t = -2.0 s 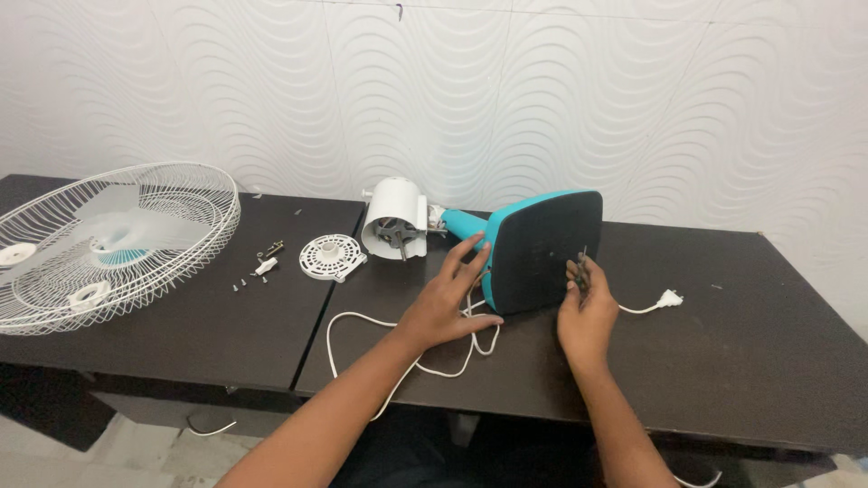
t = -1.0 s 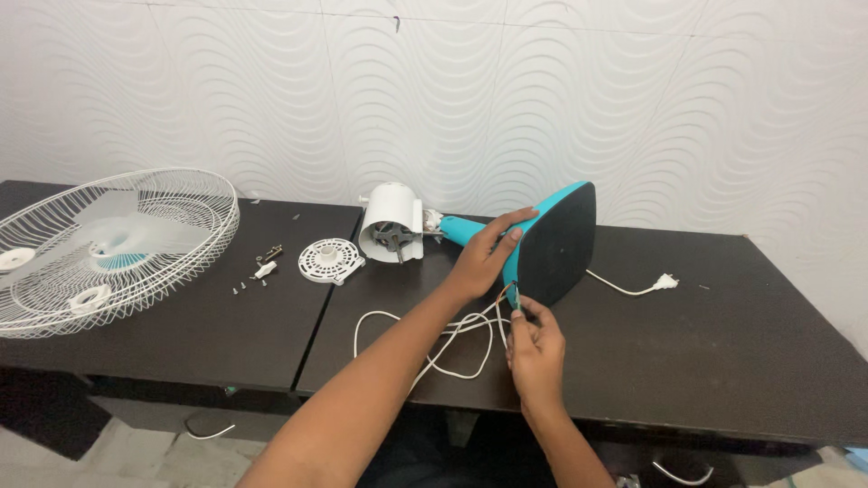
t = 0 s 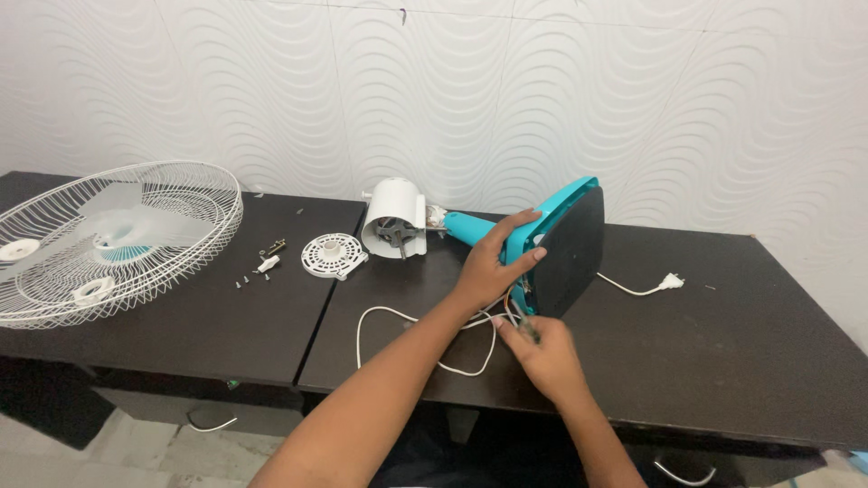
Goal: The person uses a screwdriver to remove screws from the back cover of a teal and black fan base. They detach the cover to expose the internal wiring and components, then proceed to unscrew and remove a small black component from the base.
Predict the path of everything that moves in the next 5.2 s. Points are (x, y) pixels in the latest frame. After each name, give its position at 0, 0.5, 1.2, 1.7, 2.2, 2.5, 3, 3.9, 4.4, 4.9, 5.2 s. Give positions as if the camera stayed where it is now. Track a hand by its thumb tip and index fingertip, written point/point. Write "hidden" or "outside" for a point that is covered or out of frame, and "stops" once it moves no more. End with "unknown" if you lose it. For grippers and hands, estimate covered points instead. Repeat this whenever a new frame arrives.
teal fan base with motor: (523, 241) (531, 241) (544, 240) (538, 244) (509, 246) (509, 256) (506, 258) (510, 242) (510, 242) (510, 242) (508, 250)
black base cover: (568, 255) (585, 247) (795, 302) (693, 294) (666, 286) (672, 293) stops
green-handled screwdriver: (523, 325) (550, 303) (867, 350) (765, 331) (735, 310) (704, 318) (565, 303) (568, 312) (567, 314) (572, 312) (560, 305)
left hand: (543, 255)/(539, 214) (540, 255)/(535, 216) (530, 256)/(528, 217) (495, 247)/(504, 215) (457, 224)/(463, 192) (452, 227)/(455, 194) (449, 261)/(439, 233) (517, 290)/(529, 271) (541, 292)/(539, 261) (538, 284)/(539, 261) (493, 271)/(493, 241)
right hand: (496, 321)/(519, 350) (549, 293)/(573, 268) (832, 357)/(867, 352) (734, 338)/(766, 339) (702, 321)/(733, 312) (684, 313)/(689, 313) (565, 309)/(560, 291) (563, 313)/(568, 304) (561, 316)/(561, 304) (564, 310)/(566, 301) (551, 300)/(550, 287)

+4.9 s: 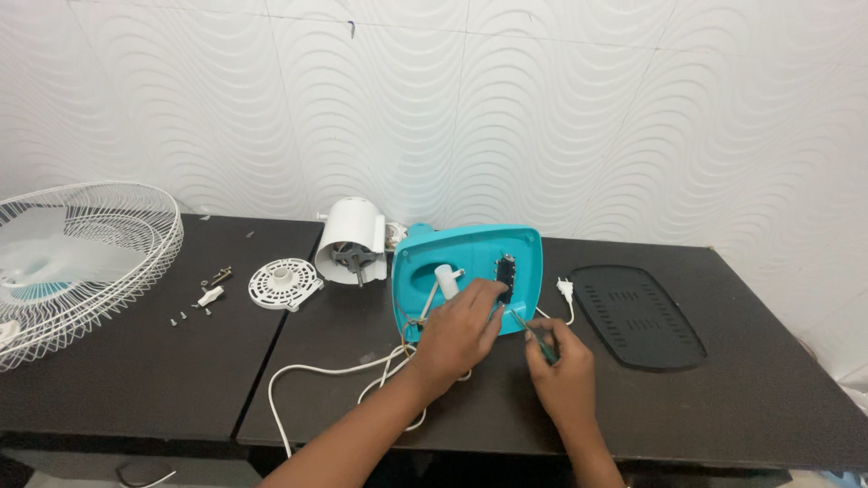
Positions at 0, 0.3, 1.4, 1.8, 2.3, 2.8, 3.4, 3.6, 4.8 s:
green-handled screwdriver: (537, 339) (524, 333) (488, 303) (487, 305) (485, 299) (485, 304) (484, 295) stops
left hand: (500, 313)/(500, 289) (453, 300)/(451, 269) (457, 297)/(443, 263) (454, 287)/(443, 256) (450, 288)/(439, 257) (449, 296)/(437, 264) stops
right hand: (529, 337)/(531, 327) (514, 328)/(514, 314) (482, 305)/(484, 286) (482, 301)/(483, 281) (481, 300)/(483, 284) (479, 305)/(481, 285) (474, 294)/(477, 279) stops

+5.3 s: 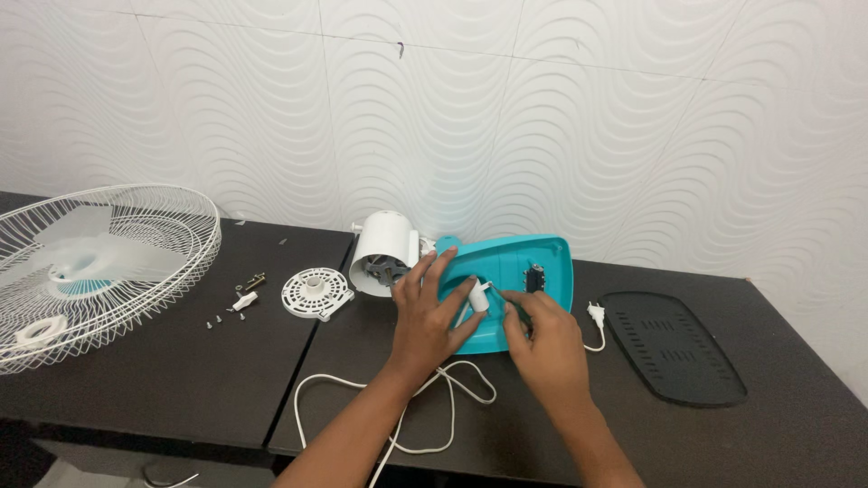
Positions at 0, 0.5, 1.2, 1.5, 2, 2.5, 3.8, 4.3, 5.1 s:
green-handled screwdriver: (514, 306) (504, 299) (501, 294) (499, 293) (501, 294) (506, 295) (517, 307) (507, 300) (499, 295)
right hand: (507, 307)/(505, 294) (502, 300)/(508, 299) (513, 319)/(505, 293) (515, 317)/(506, 290) (505, 300)/(517, 309) (519, 322)/(514, 301) (513, 297)/(514, 299) (504, 300)/(507, 295) (496, 302)/(510, 307)

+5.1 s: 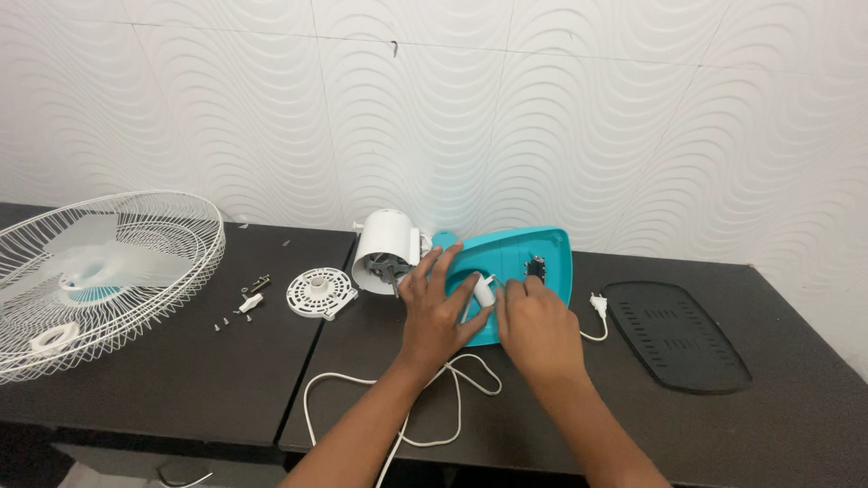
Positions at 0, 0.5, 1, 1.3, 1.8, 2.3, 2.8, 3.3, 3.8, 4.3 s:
right hand: (498, 295)/(513, 300) (518, 308)/(511, 285) (504, 293)/(518, 305) (519, 309)/(512, 292) (506, 296)/(521, 307) (510, 298)/(515, 299) (505, 296)/(520, 306) (505, 300)/(511, 302) (502, 293)/(512, 297) (508, 299)/(508, 285)

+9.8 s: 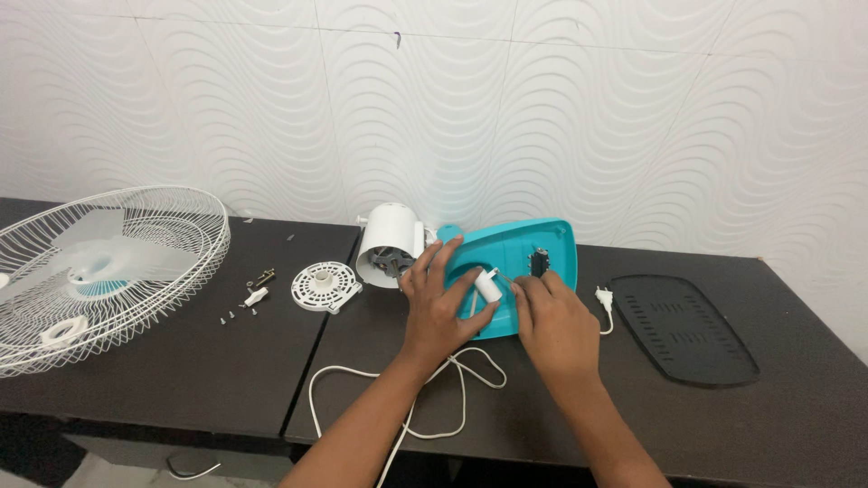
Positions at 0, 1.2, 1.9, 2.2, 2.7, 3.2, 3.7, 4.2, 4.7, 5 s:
green-handled screwdriver: (510, 283) (558, 323) (563, 324) (563, 325) (545, 325) (606, 332) (699, 350) (684, 350) (688, 325) (638, 286)
white cylindrical capacitor: (488, 285) (507, 305) (514, 320) (514, 323) (513, 323) (513, 326) (506, 325) (507, 323) (511, 304) (480, 270)
left hand: (494, 306)/(479, 275) (509, 322)/(503, 289) (508, 338)/(513, 304) (510, 339)/(514, 306) (509, 339)/(511, 306) (508, 345)/(511, 307) (501, 344)/(506, 308) (502, 343)/(507, 306) (507, 320)/(506, 286) (484, 288)/(472, 258)
right hand: (516, 289)/(520, 285) (539, 311)/(536, 310) (524, 320)/(523, 310) (526, 319)/(525, 312) (531, 316)/(533, 304) (587, 324)/(591, 318) (688, 363)/(701, 358) (690, 370)/(692, 360) (691, 344)/(701, 330) (617, 280)/(627, 274)

